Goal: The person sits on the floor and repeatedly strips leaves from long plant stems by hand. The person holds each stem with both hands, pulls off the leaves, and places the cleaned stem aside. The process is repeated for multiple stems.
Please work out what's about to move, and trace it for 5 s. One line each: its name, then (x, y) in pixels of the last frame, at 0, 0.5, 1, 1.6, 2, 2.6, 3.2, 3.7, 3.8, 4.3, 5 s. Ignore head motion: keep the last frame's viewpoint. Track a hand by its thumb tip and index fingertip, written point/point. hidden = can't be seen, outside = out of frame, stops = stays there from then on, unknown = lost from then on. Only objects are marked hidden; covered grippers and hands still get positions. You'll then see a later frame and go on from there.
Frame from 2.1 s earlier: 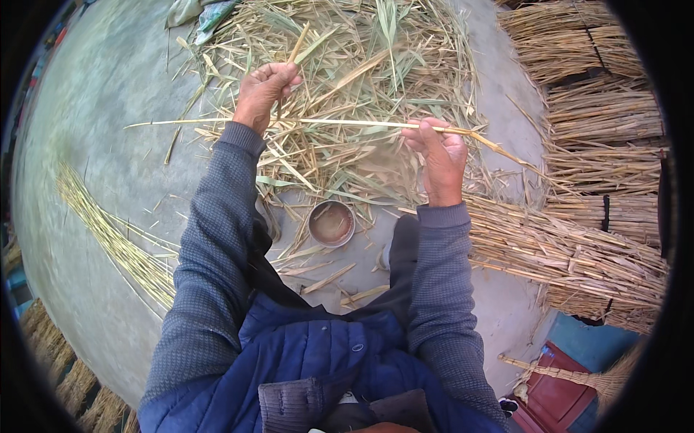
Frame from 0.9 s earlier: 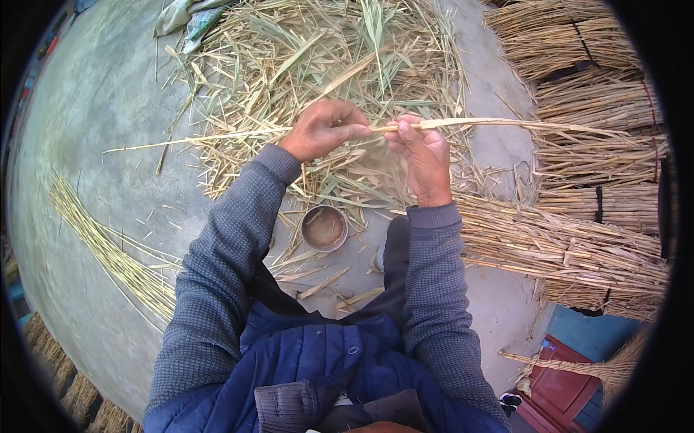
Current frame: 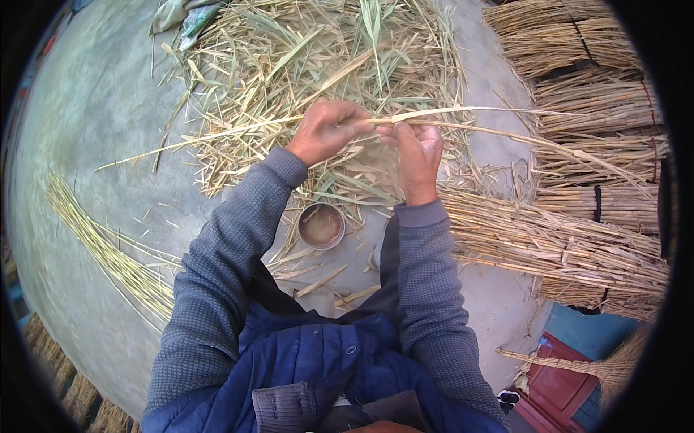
long reed stem: (372, 121) (358, 112) (380, 115) (364, 102) (368, 111) (372, 119) (351, 120) (349, 114) (351, 115) (355, 118) (347, 116)
left hand: (368, 128)/(364, 120) (281, 63)/(281, 64) (286, 81)/(272, 68) (296, 102)/(287, 96) (350, 119)/(341, 106) (356, 127)/(349, 119) (296, 75)/(288, 69) (332, 120)/(321, 117) (339, 122)/(330, 119) (342, 119)/(329, 124) (337, 89)/(332, 90)
right hand: (398, 121)/(398, 115) (412, 121)/(411, 119) (443, 124)/(444, 122) (465, 124)/(461, 120) (424, 118)/(419, 112) (418, 121)/(407, 121) (417, 122)/(413, 119) (450, 115)/(436, 117) (441, 116)/(430, 118) (422, 122)/(419, 114) (417, 125)/(415, 122)

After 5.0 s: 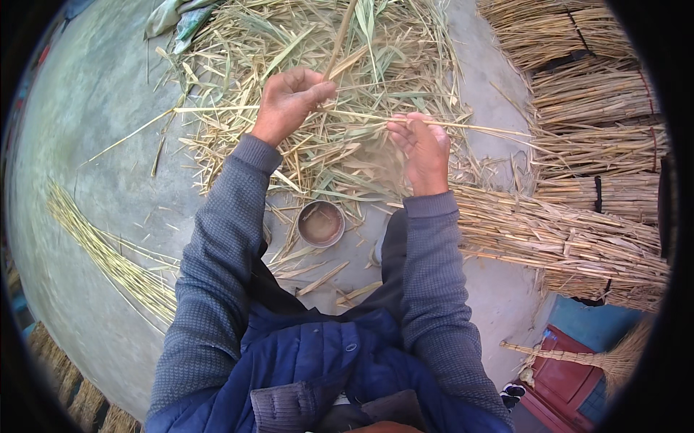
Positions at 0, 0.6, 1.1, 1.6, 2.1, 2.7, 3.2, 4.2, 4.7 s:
long reed stem: (342, 113) (342, 115) (353, 121) (200, 130) (125, 177) (131, 269) hidden hidden hidden
left hand: (330, 86)/(325, 87) (341, 122)/(329, 119) (348, 129)/(331, 125) (324, 130)/(302, 125) (200, 167)/(190, 163) (184, 298)/(181, 295) (176, 271)/(172, 269) (177, 256)/(173, 255) (172, 241)/(169, 238)
right hand: (412, 119)/(411, 116) (413, 116)/(412, 110) (396, 117)/(403, 114) (420, 114)/(436, 103) (391, 118)/(402, 103) outside/(436, 387) outside/(523, 379) (522, 210)/(518, 214) (520, 205)/(515, 204)

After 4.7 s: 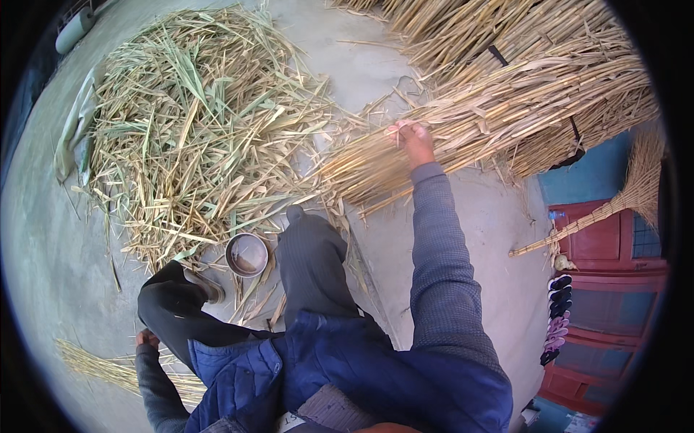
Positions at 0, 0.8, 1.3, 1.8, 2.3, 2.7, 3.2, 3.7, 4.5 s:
long reed stem: (455, 117) (263, 120) (232, 121) (228, 122) (211, 134) (234, 125) (217, 128) (199, 149) (185, 158)
left hand: (153, 332)/(151, 332) (183, 184)/(186, 181) (170, 188)/(172, 189) (164, 187)/(165, 184) (138, 179)/(142, 178) (158, 187)/(158, 186) (131, 207)/(128, 207) (160, 171)/(160, 165) (110, 176)/(112, 178)
right hand: (400, 122)/(397, 125) (205, 153)/(204, 149) (184, 161)/(183, 158) (173, 164)/(171, 161) (169, 179)/(166, 176) (171, 167)/(172, 165) (216, 122)/(217, 119) (182, 153)/(189, 153) (185, 145)/(195, 152)

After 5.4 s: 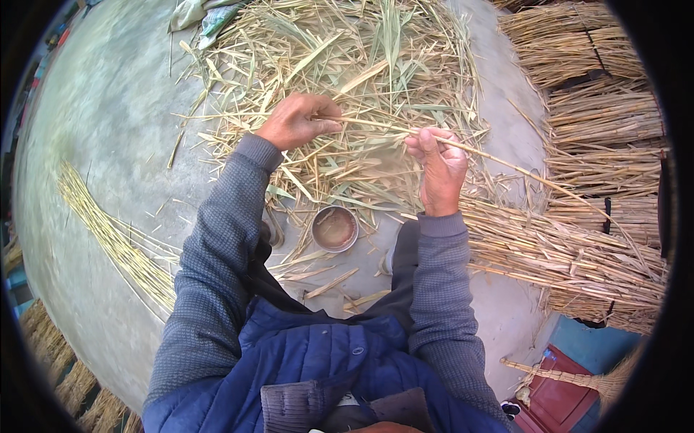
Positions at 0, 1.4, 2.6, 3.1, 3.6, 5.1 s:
long reed stem: (407, 130) (401, 120) (394, 123) (391, 123) (396, 125) (382, 126)
left hand: (332, 126)/(329, 116) (302, 126)/(296, 118) (338, 117)/(336, 116) (313, 107)/(308, 99) (323, 89)/(320, 88) (348, 126)/(342, 114)
right hand: (427, 133)/(427, 130) (423, 124)/(419, 120) (430, 124)/(425, 122) (435, 124)/(433, 120) (426, 127)/(426, 122) (400, 124)/(399, 123)

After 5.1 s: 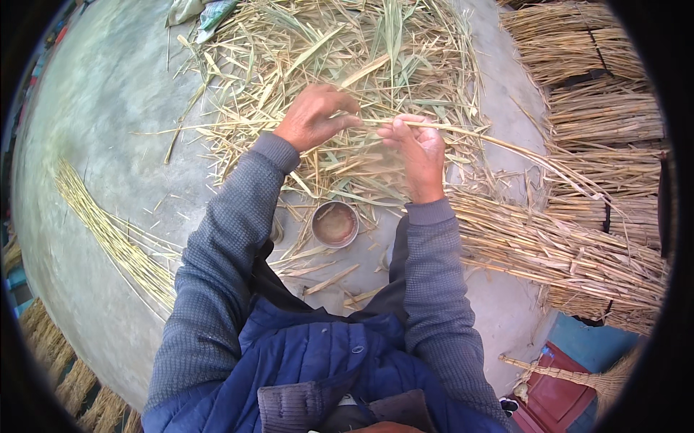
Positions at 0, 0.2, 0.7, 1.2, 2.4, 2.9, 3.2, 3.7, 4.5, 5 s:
long reed stem: (385, 121) (383, 113) (382, 122) (388, 125) (376, 125) (385, 120) (378, 108) (380, 116) (379, 121) (370, 118)
left hand: (350, 121)/(344, 109) (331, 117)/(322, 112) (376, 131)/(369, 127) (384, 116)/(380, 116) (318, 88)/(314, 93) (377, 127)/(374, 116) (337, 112)/(333, 109) (359, 126)/(356, 115) (372, 116)/(367, 116) (271, 71)/(263, 66)
right hand: (404, 120)/(402, 119) (429, 118)/(425, 118) (413, 121)/(407, 113) (413, 127)/(412, 120) (419, 126)/(418, 121) (404, 119)/(402, 114) (439, 120)/(436, 113) (435, 120)/(433, 117) (412, 124)/(411, 122) (428, 123)/(429, 121)

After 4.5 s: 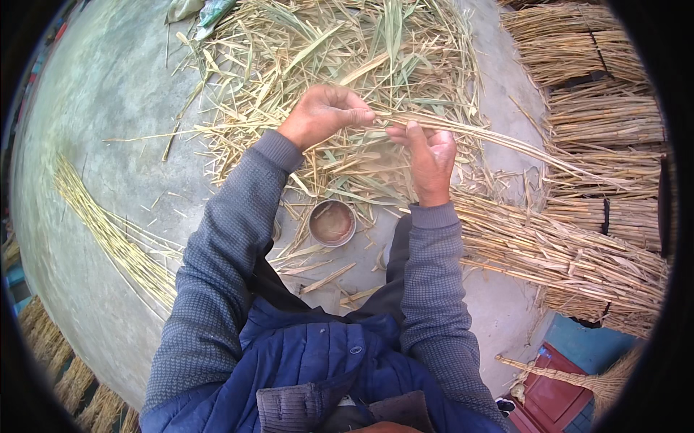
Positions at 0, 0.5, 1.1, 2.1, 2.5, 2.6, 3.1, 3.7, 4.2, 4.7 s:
long reed stem: (377, 119) (368, 116) (366, 116) (388, 118) (388, 120) (383, 123) (373, 120) (366, 121) (362, 128) (350, 131)
left hand: (370, 114)/(365, 115) (269, 68)/(261, 63) (342, 122)/(333, 115) (376, 127)/(369, 115) (391, 130)/(387, 119) (389, 132)/(385, 122) (328, 66)/(325, 68) (358, 125)/(352, 121) (340, 133)/(331, 124) (340, 136)/(332, 129)
right hand: (411, 123)/(410, 120) (426, 122)/(428, 120) (425, 119)/(426, 116) (424, 124)/(418, 113) (423, 123)/(418, 119) (424, 123)/(420, 123) (430, 124)/(425, 121) (433, 120)/(430, 118) (408, 126)/(417, 122) (403, 133)/(415, 125)

